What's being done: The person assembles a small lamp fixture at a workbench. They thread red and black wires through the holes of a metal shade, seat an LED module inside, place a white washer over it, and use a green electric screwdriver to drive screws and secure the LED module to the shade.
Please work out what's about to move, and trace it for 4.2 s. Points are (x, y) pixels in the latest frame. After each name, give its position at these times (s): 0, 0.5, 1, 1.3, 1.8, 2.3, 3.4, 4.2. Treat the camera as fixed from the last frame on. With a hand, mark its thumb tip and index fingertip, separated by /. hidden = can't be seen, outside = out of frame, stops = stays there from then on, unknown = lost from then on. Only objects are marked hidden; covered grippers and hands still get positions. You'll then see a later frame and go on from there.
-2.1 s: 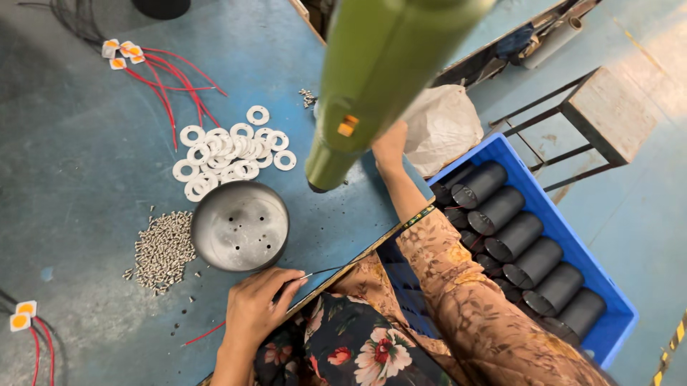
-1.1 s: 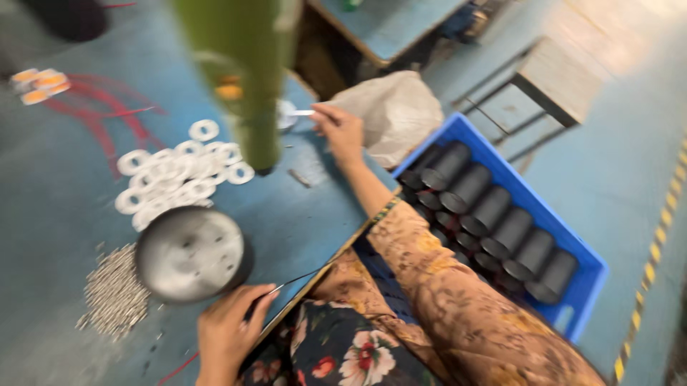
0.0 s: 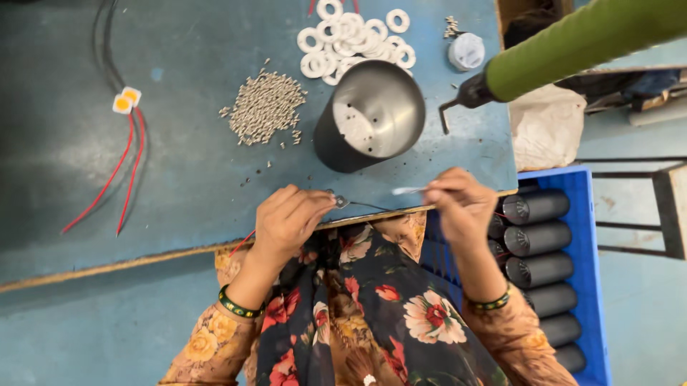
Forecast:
thin paste applicator stick: (411, 190) (361, 192) (361, 195) (358, 197) (354, 199) (353, 200) (357, 197) (370, 193)
left hand: (329, 204)/(329, 199) (326, 200)/(325, 198) (329, 202)/(322, 198) (329, 201)/(322, 199) (329, 201)/(318, 205) (329, 203)/(315, 212) stops
right hand: (431, 193)/(433, 187) (380, 193)/(378, 188) (372, 199)/(373, 189) (371, 199)/(370, 191) (368, 201)/(365, 198) (369, 205)/(364, 201) (371, 212)/(371, 201) (388, 193)/(388, 187)

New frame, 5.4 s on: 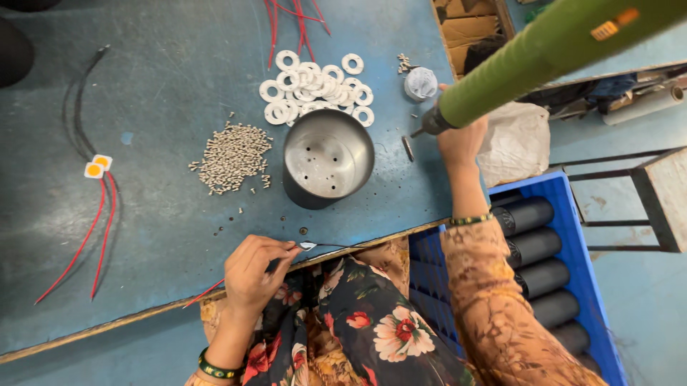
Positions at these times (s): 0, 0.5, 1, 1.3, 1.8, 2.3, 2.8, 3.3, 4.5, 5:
black cylindrical metal lamp shade: (327, 159) (327, 159) (327, 159) (327, 159) (327, 159) (327, 159) (327, 159) (327, 159) (336, 218) (336, 219)
LED module with red and black wires: (307, 246) (315, 238) (298, 254) (308, 260) (317, 250) (366, 248) (363, 215) (392, 132) (373, 204) (375, 187)
left hand: (297, 248)/(283, 251) (305, 241)/(290, 241) (276, 265)/(270, 261) (279, 275)/(274, 269) (291, 271)/(293, 265) (286, 282)/(278, 259) (287, 249)/(282, 240) (327, 144)/(317, 140) (318, 233)/(304, 232) (325, 231)/(311, 228)
right hand: (440, 104)/(440, 97) (351, 248)/(349, 230) (362, 269)/(350, 253) (353, 261)/(357, 245) (354, 249)/(354, 244) (417, 195)/(416, 191) (436, 171)/(438, 166) (396, 144)/(402, 129) (367, 208)/(385, 197) (371, 211)/(386, 198)

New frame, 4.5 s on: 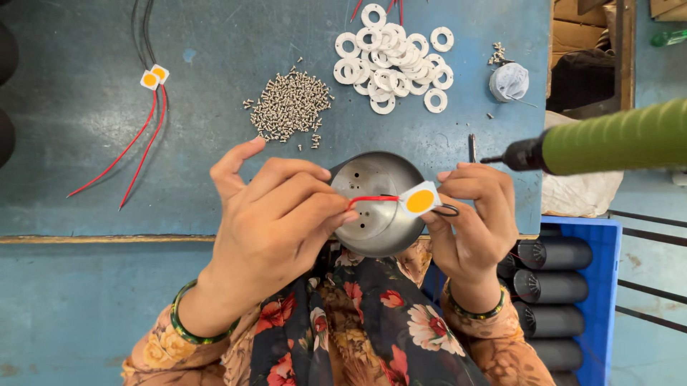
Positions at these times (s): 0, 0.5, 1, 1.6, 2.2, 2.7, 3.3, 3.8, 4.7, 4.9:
LED module with red and black wires: (420, 200) (427, 183) (432, 178) (413, 153) (400, 139) (384, 158) (381, 149) (382, 164) (364, 177) (366, 175)
left hand: (354, 213)/(341, 208) (362, 213)/(348, 206) (361, 208)/(349, 203) (364, 204)/(354, 200) (360, 202)/(342, 196) (351, 207)/(340, 195) (351, 197)/(338, 184) (356, 192)/(352, 163) (353, 203)/(356, 158) (358, 206)/(365, 157)
right hand: (410, 202)/(432, 197) (412, 206)/(433, 197) (412, 204)/(429, 195) (419, 202)/(430, 198) (400, 204)/(405, 190) (390, 203)/(391, 180) (424, 173)/(423, 146) (422, 193)/(422, 177) (411, 195)/(411, 181) (411, 194)/(412, 180)

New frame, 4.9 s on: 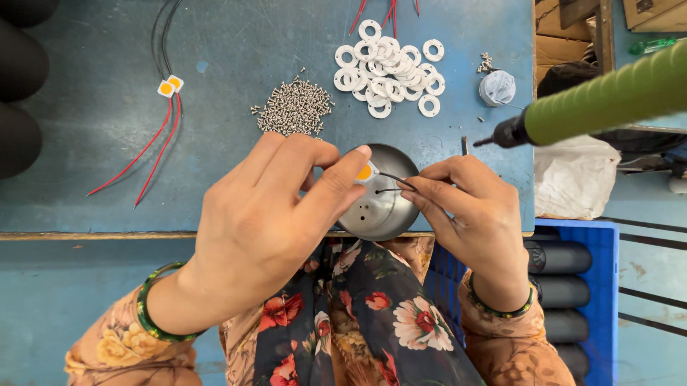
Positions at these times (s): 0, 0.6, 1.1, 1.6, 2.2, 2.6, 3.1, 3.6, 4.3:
LED module with red and black wires: (365, 173) (374, 167) (392, 175) (393, 182) (400, 190) (381, 187) (357, 190) (370, 191) (369, 188)
left hand: (358, 199)/(363, 151) (337, 194)/(370, 140) (381, 198)/(395, 156) (376, 197)/(405, 166) (393, 199)/(420, 185) (344, 199)/(377, 182) (334, 209)/(382, 194) (353, 219)/(394, 201) (358, 213)/(379, 198)
right hand: (408, 193)/(409, 180) (393, 202)/(404, 184) (417, 188)/(428, 176) (416, 187)/(426, 179) (419, 190)/(419, 179) (403, 193)/(404, 178) (391, 183)/(394, 174) (403, 193)/(403, 185) (404, 213)/(420, 161)

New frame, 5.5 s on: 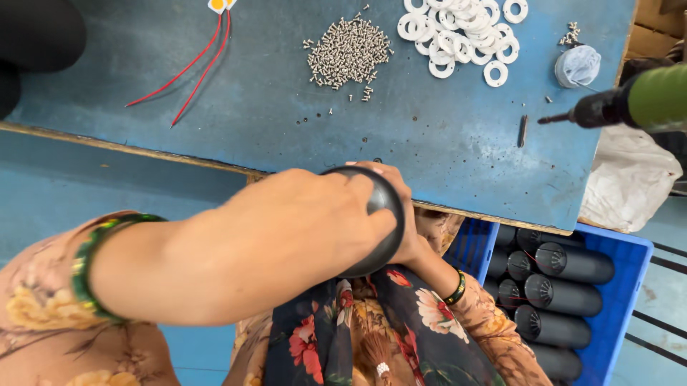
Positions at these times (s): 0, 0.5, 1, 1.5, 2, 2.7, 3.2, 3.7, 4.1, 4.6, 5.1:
black cylindrical metal lamp shade: (360, 221) (373, 222) (379, 222) (373, 221) (368, 224) (374, 214) (371, 201) (379, 203) (378, 206) (377, 209) (382, 203)
left hand: (323, 250)/(356, 221) (374, 235)/(401, 206) (355, 244)/(390, 208) (358, 246)/(386, 220) (333, 257)/(347, 237) (362, 229)/(373, 209) (360, 215)/(385, 192) (366, 212)/(378, 195) (362, 220)/(371, 202) (371, 220)/(376, 206) (338, 225)/(362, 200)
right hand: (343, 251)/(371, 175) (353, 239)/(383, 179) (358, 211)/(378, 171) (357, 221)/(378, 168) (357, 235)/(394, 175) (358, 238)/(405, 168) (351, 235)/(407, 157) (359, 226)/(387, 163) (360, 229)/(399, 158) (360, 236)/(404, 161) (364, 226)/(385, 157)

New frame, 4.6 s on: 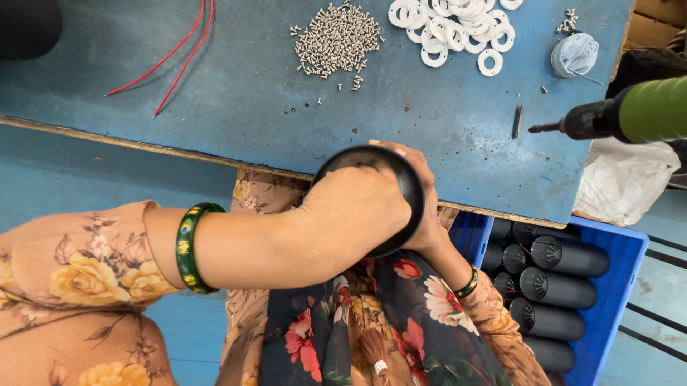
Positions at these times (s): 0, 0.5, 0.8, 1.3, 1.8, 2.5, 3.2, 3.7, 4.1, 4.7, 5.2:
black cylindrical metal lamp shade: (369, 202) (375, 195) (375, 200) (368, 206) (370, 207) (371, 206) (376, 216) (375, 217) (374, 213) (376, 222) (376, 222)
left hand: (363, 213)/(368, 199) (327, 218)/(351, 193) (355, 211)/(357, 197) (352, 215)/(354, 208) (356, 218)/(357, 213) (312, 239)/(335, 206) (332, 223)/(337, 207) (333, 222)/(336, 209) (323, 216)/(327, 207) (327, 214)/(331, 201) (326, 220)/(341, 196)
right hand: (352, 229)/(397, 153) (356, 219)/(379, 149) (358, 223)/(380, 150) (348, 232)/(394, 157) (350, 238)/(392, 156) (358, 227)/(376, 152) (363, 232)/(387, 164) (371, 223)/(399, 164) (370, 230)/(395, 160) (377, 191)/(383, 159) (381, 189)/(383, 162)

